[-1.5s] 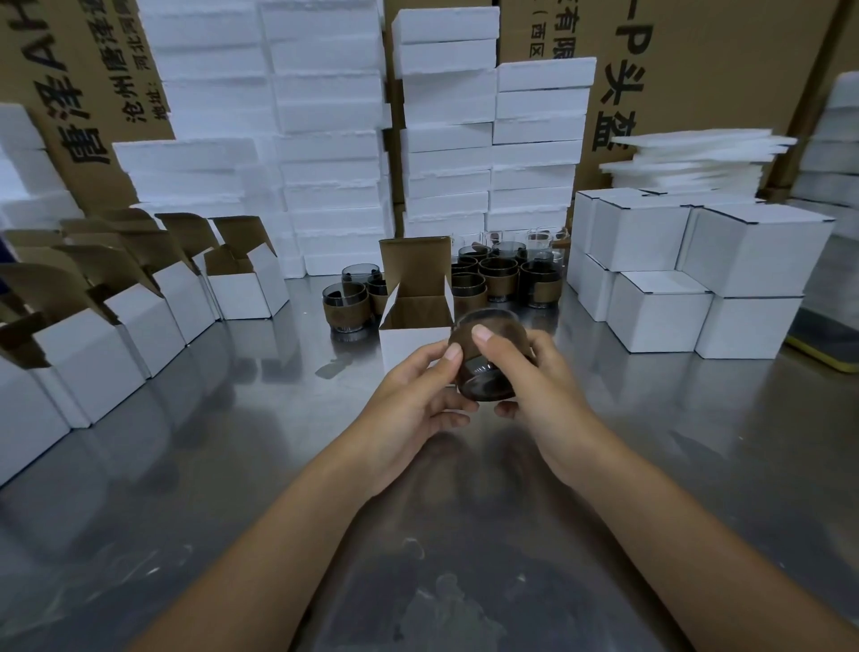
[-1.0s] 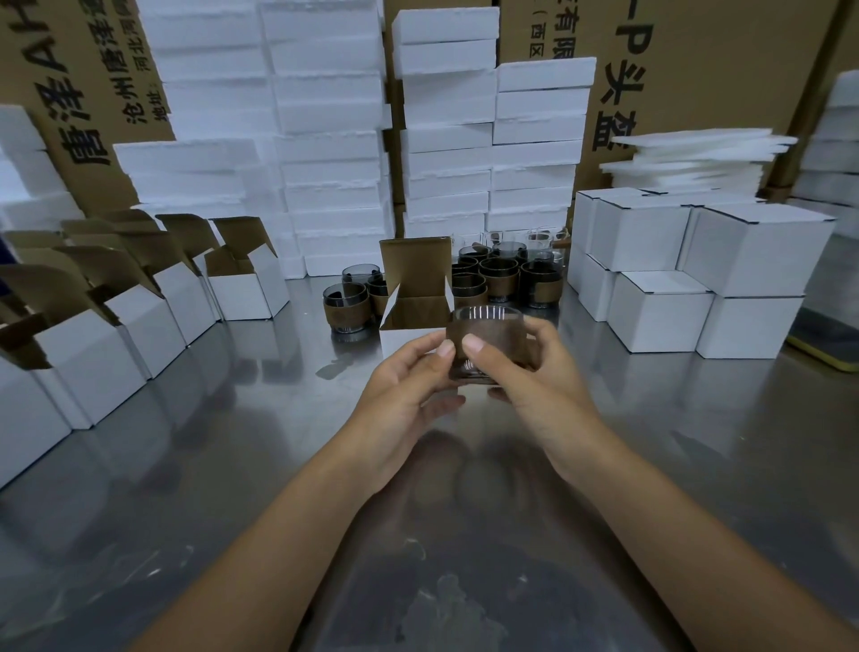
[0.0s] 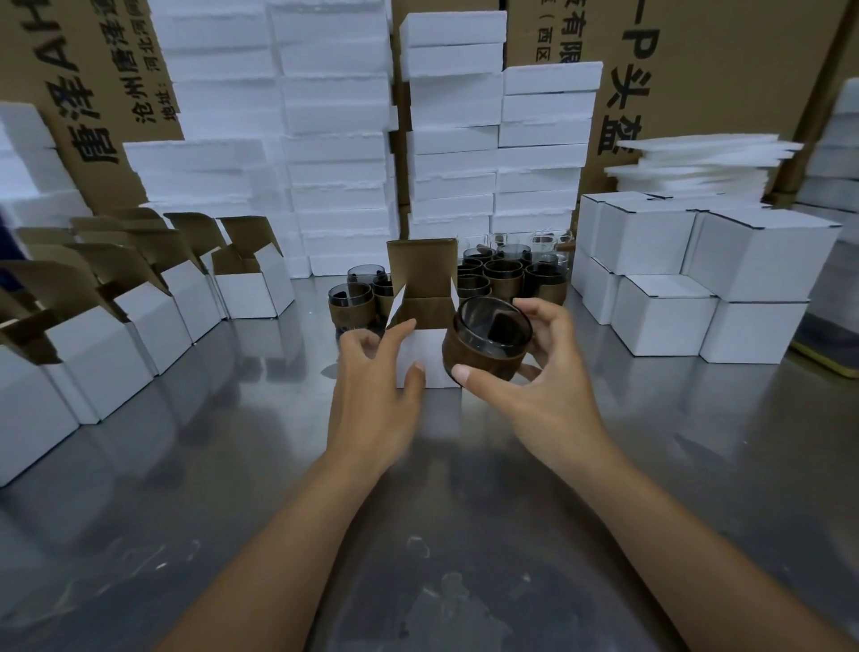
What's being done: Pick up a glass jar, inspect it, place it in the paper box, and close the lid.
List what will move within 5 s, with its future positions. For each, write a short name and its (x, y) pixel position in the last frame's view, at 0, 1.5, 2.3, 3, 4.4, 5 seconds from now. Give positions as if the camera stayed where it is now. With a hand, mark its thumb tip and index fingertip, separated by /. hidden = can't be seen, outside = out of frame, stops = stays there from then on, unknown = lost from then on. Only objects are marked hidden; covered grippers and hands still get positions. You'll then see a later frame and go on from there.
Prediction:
glass jar with brown sleeve: (486, 341) (512, 315) (481, 354) hidden hidden hidden
small white paper box: (425, 343) (500, 389) (491, 389) (497, 389) (483, 390) (470, 387)
left hand: (416, 355)/(408, 311) (484, 381)/(472, 370) (484, 378)/(470, 371) (457, 343)/(485, 351) (456, 347)/(452, 337) (436, 356)/(438, 318)
right hand: (451, 375)/(504, 304) (480, 346)/(507, 329) (489, 347)/(485, 378) (514, 339)/(525, 304) (488, 341)/(488, 326) (501, 339)/(484, 334)

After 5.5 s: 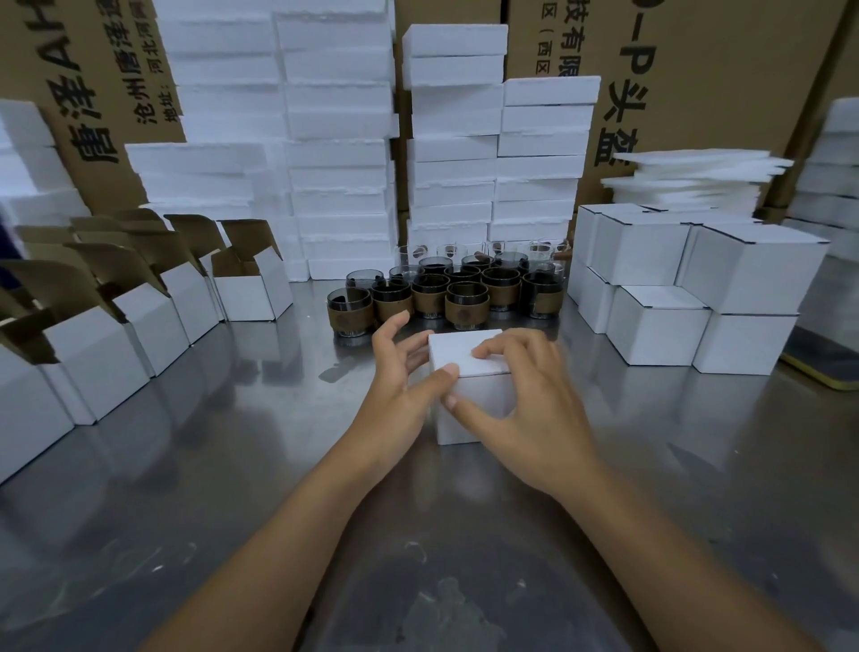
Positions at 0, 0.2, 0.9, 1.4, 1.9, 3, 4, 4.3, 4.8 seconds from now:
small white paper box: (472, 384) (474, 385) (591, 299) (666, 258) (667, 264) (672, 272) stops
small white paper box: (251, 285) (251, 285) (251, 285) (251, 285) (251, 285) (251, 285) (254, 286) (250, 272) (413, 314)
left hand: (453, 362)/(415, 308) (469, 366)/(423, 310) (439, 354)/(421, 320) (438, 362)/(426, 330) (438, 362)/(426, 328) (437, 356)/(438, 339) (258, 289)/(248, 278) (262, 269)/(251, 265) (427, 316)/(421, 302)
right hand: (445, 393)/(471, 353) (439, 401)/(481, 344) (568, 309)/(604, 257) (634, 258)/(681, 221) (637, 255)/(690, 229) (467, 344)/(462, 313) (449, 379)/(450, 378) (455, 374)/(455, 375) (419, 385)/(467, 292)

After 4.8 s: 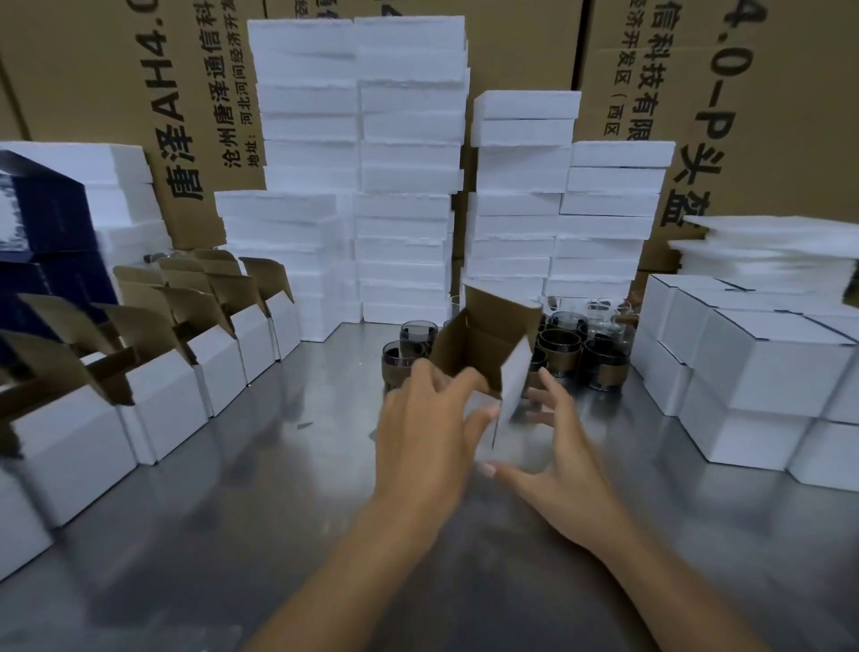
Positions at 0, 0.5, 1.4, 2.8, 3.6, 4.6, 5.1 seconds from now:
small white paper box: (481, 397) (486, 437) (495, 430) (519, 474) stops
glass jar with brown sleeve: (526, 372) (526, 372) (526, 372) (561, 458) (543, 453) (537, 475) (532, 468)
left hand: (493, 396)/(487, 379) (494, 428)/(449, 366) (501, 436)/(462, 377) (474, 432)/(482, 425) (517, 463)/(514, 431) (546, 494)/(544, 455) (524, 490)/(531, 441)
right hand: (478, 467)/(533, 368) (493, 457)/(514, 402) (540, 393)/(549, 348) (518, 467)/(582, 396) (534, 446)/(563, 432) (489, 498)/(553, 423) (489, 495)/(555, 413)

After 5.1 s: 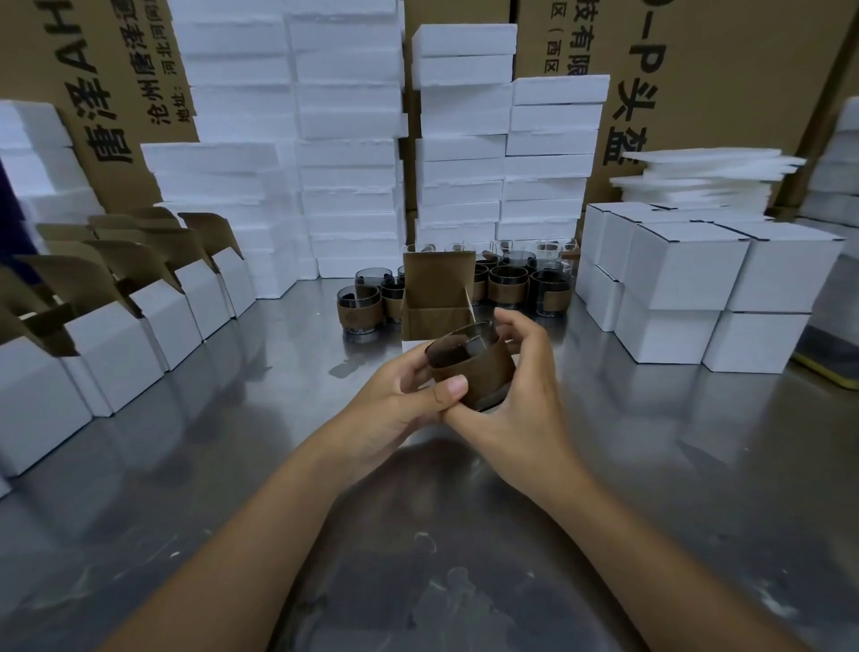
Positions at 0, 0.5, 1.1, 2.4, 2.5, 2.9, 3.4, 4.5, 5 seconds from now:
small white paper box: (435, 333) (435, 333) (435, 333) (435, 333) (435, 333) (435, 333) (439, 353) (494, 402) (484, 395)
glass jar with brown sleeve: (471, 366) (477, 364) (476, 362) (483, 352) (484, 348) (478, 350) (481, 343) (495, 323) (483, 344)
left hand: (464, 384)/(472, 347) (469, 382)/(467, 328) (470, 379)/(466, 324) (453, 355)/(457, 337) (448, 355)/(454, 338) (431, 340)/(453, 331) (424, 359)/(430, 329) (479, 382)/(468, 380) (475, 381)/(461, 378)
right hand: (434, 393)/(487, 311) (444, 399)/(482, 326) (443, 395)/(475, 325) (485, 339)/(459, 349) (478, 351)/(475, 335) (441, 382)/(479, 314) (449, 368)/(498, 296) (468, 355)/(492, 301) (469, 362)/(475, 358)

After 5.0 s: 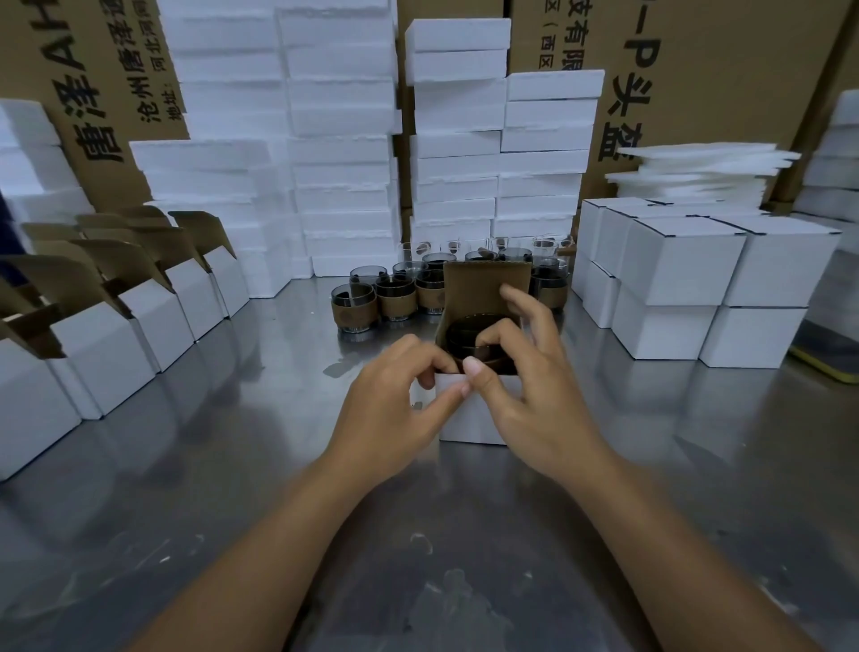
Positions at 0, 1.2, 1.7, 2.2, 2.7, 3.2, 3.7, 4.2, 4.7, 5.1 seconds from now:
small white paper box: (478, 394) (479, 399) (480, 400) (471, 401) (470, 396) (472, 397) (474, 395) (484, 392) (708, 379) (790, 361)
left hand: (471, 379)/(457, 376) (452, 348)/(458, 324) (448, 361)/(453, 341) (431, 329)/(450, 339) (443, 362)/(443, 344) (437, 356)/(447, 332) (441, 360)/(444, 330) (431, 344)/(425, 333) (420, 355)/(424, 345) (418, 358)/(425, 344)
right hand: (464, 360)/(470, 356) (497, 345)/(504, 308) (500, 351)/(500, 334) (466, 339)/(475, 334) (481, 334)/(468, 343) (498, 340)/(485, 320) (482, 350)/(479, 342) (434, 396)/(481, 359) (667, 380)/(707, 354) (760, 370)/(800, 350)

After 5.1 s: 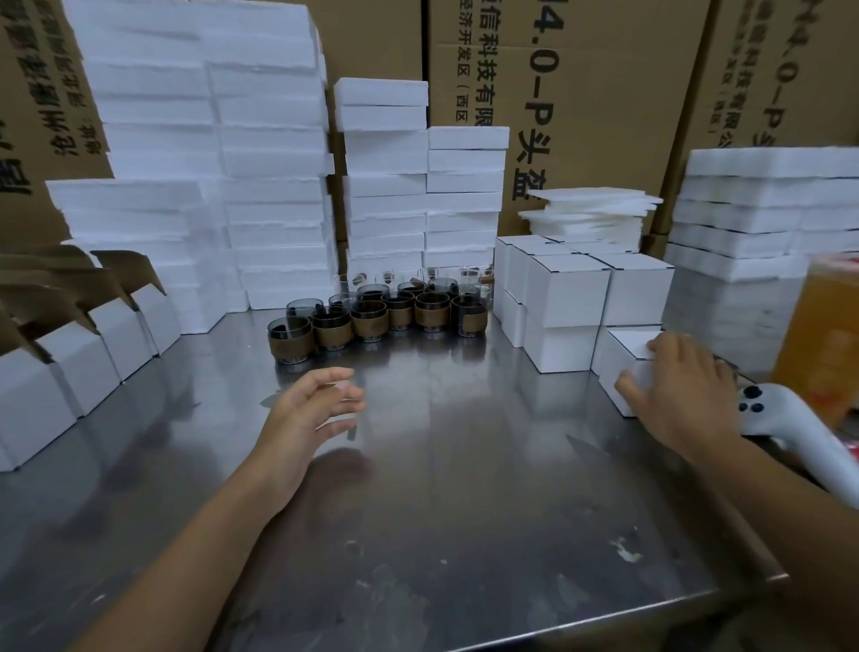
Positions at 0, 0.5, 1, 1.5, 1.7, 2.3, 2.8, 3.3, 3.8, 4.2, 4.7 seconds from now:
small white paper box: (635, 368) (632, 364) (617, 364) stops
small white paper box: (19, 403) (19, 403) (19, 403) (19, 403) (13, 405) (51, 377) (322, 389) (386, 391) (394, 379) (396, 369) (396, 369)
left hand: (348, 385)/(356, 372) (351, 383)/(360, 374) (333, 395)/(336, 387) (177, 346)/(179, 321) (34, 362)/(38, 317) (89, 379)/(109, 332) (318, 344)/(316, 317) (385, 344)/(386, 326) (279, 357)/(293, 346) (290, 349)/(281, 326) (302, 342)/(286, 341)
right hand: (627, 376)/(653, 359) (612, 361)/(639, 323) (399, 412)/(391, 415) (412, 409)/(406, 418) (408, 411)/(400, 419) (406, 411)/(401, 420) (368, 430)/(394, 361) (374, 420)/(415, 337) (403, 402)/(425, 330) (396, 393)/(438, 312) (388, 392)/(440, 310)

